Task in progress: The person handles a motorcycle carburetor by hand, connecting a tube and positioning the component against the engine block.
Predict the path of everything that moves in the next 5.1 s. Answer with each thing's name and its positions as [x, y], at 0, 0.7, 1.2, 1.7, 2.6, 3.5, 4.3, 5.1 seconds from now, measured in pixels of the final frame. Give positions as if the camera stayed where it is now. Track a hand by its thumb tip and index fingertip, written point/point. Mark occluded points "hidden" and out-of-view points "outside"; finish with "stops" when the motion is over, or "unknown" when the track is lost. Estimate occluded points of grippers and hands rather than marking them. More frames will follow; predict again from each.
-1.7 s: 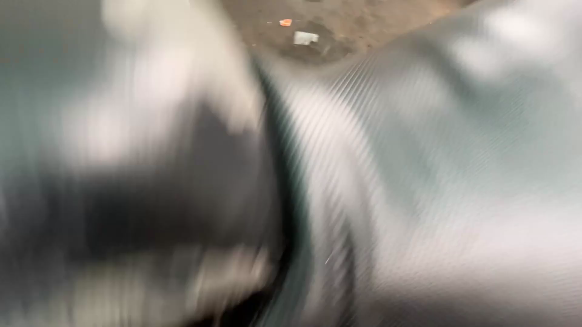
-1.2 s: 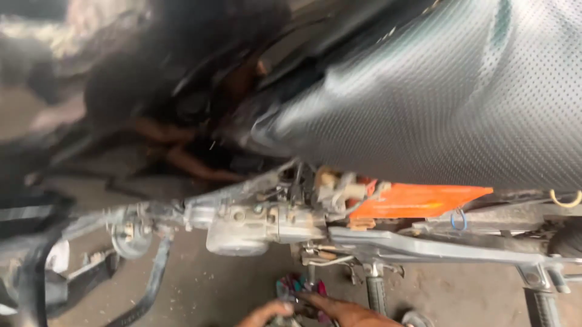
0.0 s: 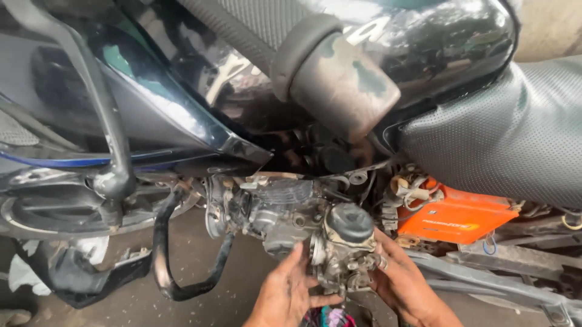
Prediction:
metal carburetor with black cap: [346, 247] [332, 258] [350, 252] [346, 270] [298, 252] [297, 240] [295, 232] [298, 227]
grey rubber fuel tube: hidden hidden hidden hidden [305, 200] [303, 204] [292, 202] [290, 208]
left hand: [299, 246]/[320, 243] [327, 285]/[304, 261] [338, 289]/[318, 271] [289, 262]/[306, 252] [272, 239]/[289, 237] [268, 232]/[278, 232] [267, 225]/[273, 226] [272, 218]/[281, 216]
right hand: [375, 250]/[363, 231] [367, 258]/[348, 237] [386, 239]/[353, 230] [380, 250]/[352, 242] [328, 248]/[322, 243] [322, 254]/[316, 245] [314, 255]/[312, 244] [314, 258]/[311, 248]

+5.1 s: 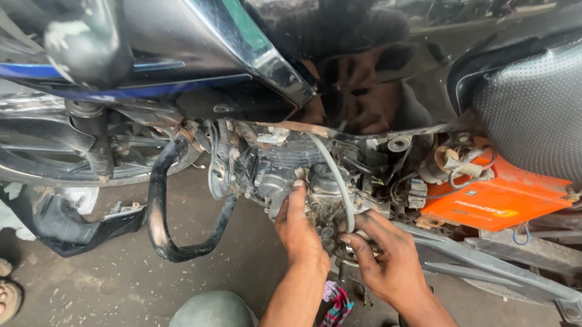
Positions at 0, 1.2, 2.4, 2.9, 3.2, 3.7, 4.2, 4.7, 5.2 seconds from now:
metal carburetor with black cap: [329, 200] [376, 192] [367, 184] [369, 183] [371, 181] [372, 183] [367, 185] [366, 183] [372, 183]
grey rubber fuel tube: [336, 174] [356, 174] stops
left hand: [298, 186]/[306, 186] [321, 167]/[331, 176] [288, 141]/[275, 153] [282, 145]/[274, 147] [283, 144]/[275, 146] [343, 187]/[343, 181] [337, 183]/[344, 180] [337, 181]/[345, 181] [339, 182]/[346, 174]
right hand: [347, 236]/[346, 224] [370, 210]/[377, 185] [369, 204]/[369, 184] [369, 203]/[369, 188] [370, 204]/[372, 188] [372, 207]/[373, 187] [374, 213]/[382, 179] [370, 211]/[374, 184] [379, 212]/[373, 187]

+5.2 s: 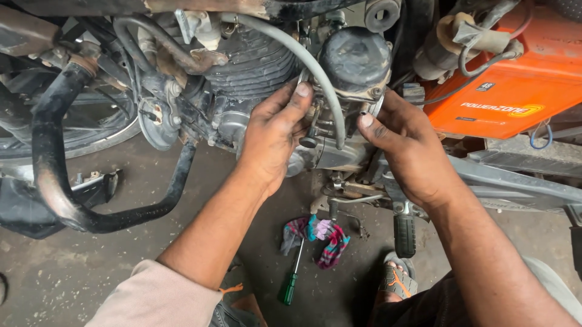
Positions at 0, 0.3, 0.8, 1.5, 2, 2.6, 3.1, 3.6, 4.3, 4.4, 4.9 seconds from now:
left hand: [305, 89]/[317, 81] [308, 87]/[317, 79] [308, 86]/[318, 78] [312, 82]/[320, 75] stops
right hand: [362, 120]/[352, 91] [362, 118]/[354, 88] [363, 115]/[359, 86] [367, 108]/[361, 83] [366, 109]/[361, 82] [366, 111]/[361, 81] [366, 109]/[362, 80] [366, 109]/[364, 78] [366, 108]/[366, 77] stops

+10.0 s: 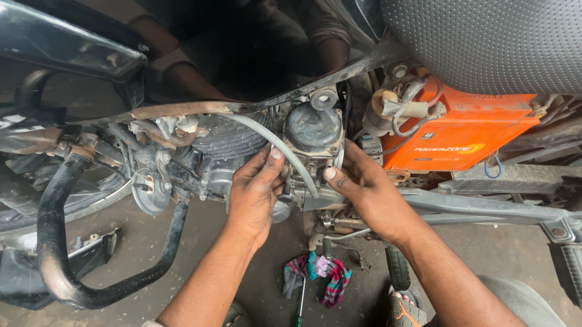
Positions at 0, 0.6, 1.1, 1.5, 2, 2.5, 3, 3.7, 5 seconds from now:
left hand: [278, 152]/[287, 144] [279, 152]/[288, 145] [281, 157]/[291, 151] [281, 156]/[292, 151] [282, 158]/[290, 151] [283, 159]/[293, 157] stops
right hand: [325, 169]/[327, 138] [326, 171]/[329, 140] [330, 173]/[335, 140] [331, 172]/[339, 141] stops

